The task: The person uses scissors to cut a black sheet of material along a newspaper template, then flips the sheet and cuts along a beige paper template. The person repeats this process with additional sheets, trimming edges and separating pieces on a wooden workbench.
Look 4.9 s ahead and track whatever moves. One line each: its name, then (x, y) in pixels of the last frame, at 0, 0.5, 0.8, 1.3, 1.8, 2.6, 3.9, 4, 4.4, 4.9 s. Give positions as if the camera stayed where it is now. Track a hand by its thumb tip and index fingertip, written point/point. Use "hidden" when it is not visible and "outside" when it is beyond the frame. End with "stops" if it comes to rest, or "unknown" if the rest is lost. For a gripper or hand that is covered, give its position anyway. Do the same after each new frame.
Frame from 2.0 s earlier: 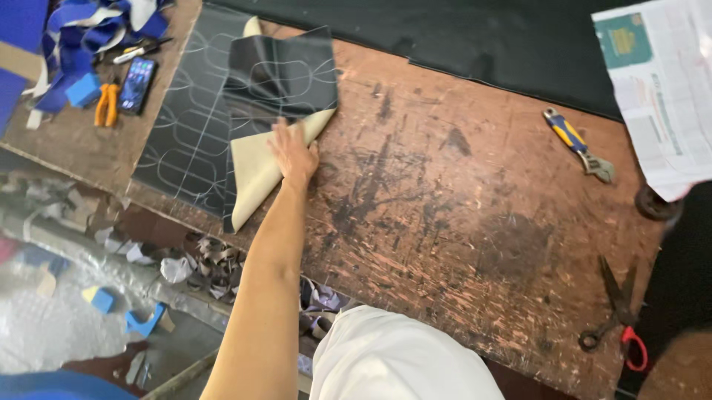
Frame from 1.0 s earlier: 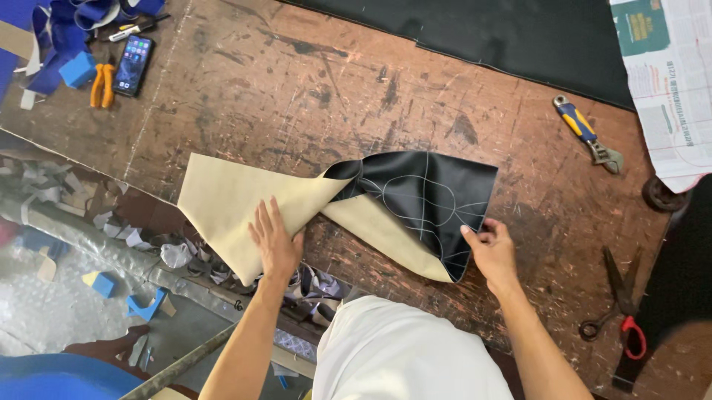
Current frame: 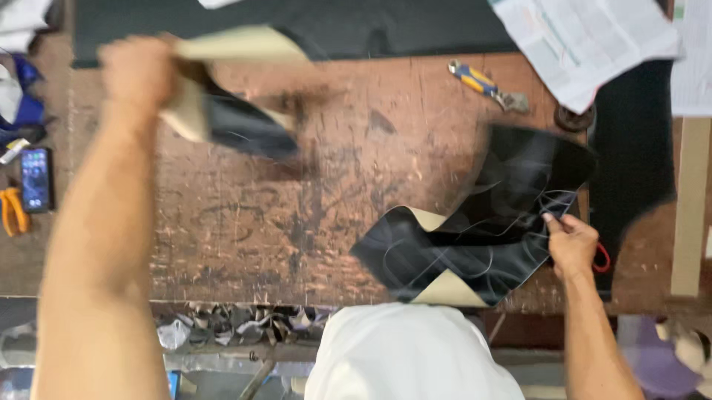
black rectangular sheet with white oval markings: (478, 228) (481, 237) (495, 233) (434, 220) (398, 221) (384, 218) stops
tapered beige-backed leather sheet: (231, 89) (254, 112) stops
newspaper template with blue border: hidden hidden hidden hidden hidden hidden hidden (630, 172) (565, 216) (418, 216)
left hand: (178, 58)/(172, 56) (389, 203)/(372, 151) (380, 222)/(358, 171) (337, 207)/(312, 194) (291, 205)/(278, 190) (418, 241)/(408, 208) (594, 244)/(567, 222) (624, 247)/(586, 223) (501, 248)/(499, 213) (343, 246)/(322, 203)
right hand: (542, 210)/(542, 215) (539, 231)/(539, 225) (570, 242)/(566, 235) (501, 271)/(501, 267) (462, 290)/(469, 258) (486, 247)/(492, 220) unknown

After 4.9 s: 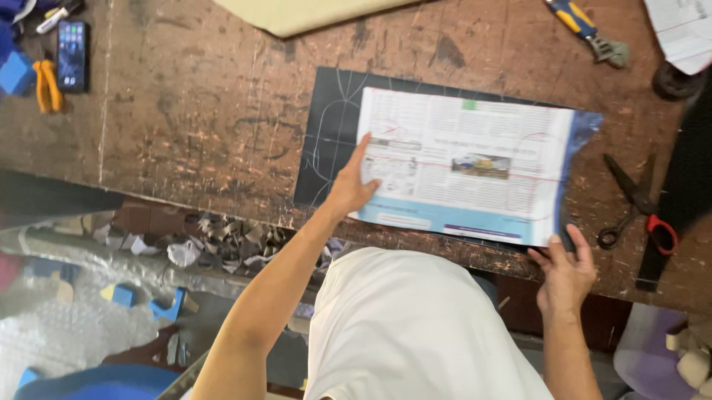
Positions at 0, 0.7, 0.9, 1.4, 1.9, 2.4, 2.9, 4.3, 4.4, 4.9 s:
newspaper template with blue border: (465, 167) (437, 159) (435, 161) (428, 161) stops
left hand: (377, 184)/(364, 133) (342, 162)/(324, 124) (340, 167)/(323, 132) (334, 168)/(319, 134) (331, 168)/(317, 134) (474, 228)/(492, 192) (488, 228)/(505, 188) unknown
right hand: (553, 240)/(566, 226) (519, 240)/(525, 227) (518, 239)/(524, 227) (512, 241)/(520, 229) (510, 240)/(519, 230) (509, 240)/(518, 229) (510, 242)/(519, 231) (489, 261)/(506, 242) (483, 260)/(500, 239) (476, 257)/(494, 235)

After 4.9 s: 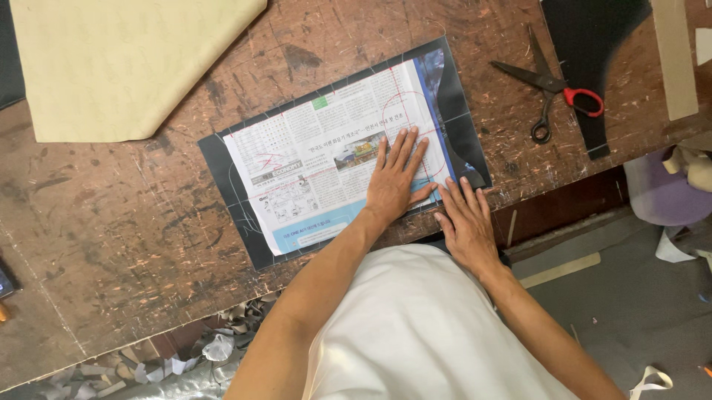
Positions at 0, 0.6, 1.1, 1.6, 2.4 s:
left hand: (437, 185)/(424, 138) (436, 182)/(424, 138) (438, 173)/(432, 123) stops

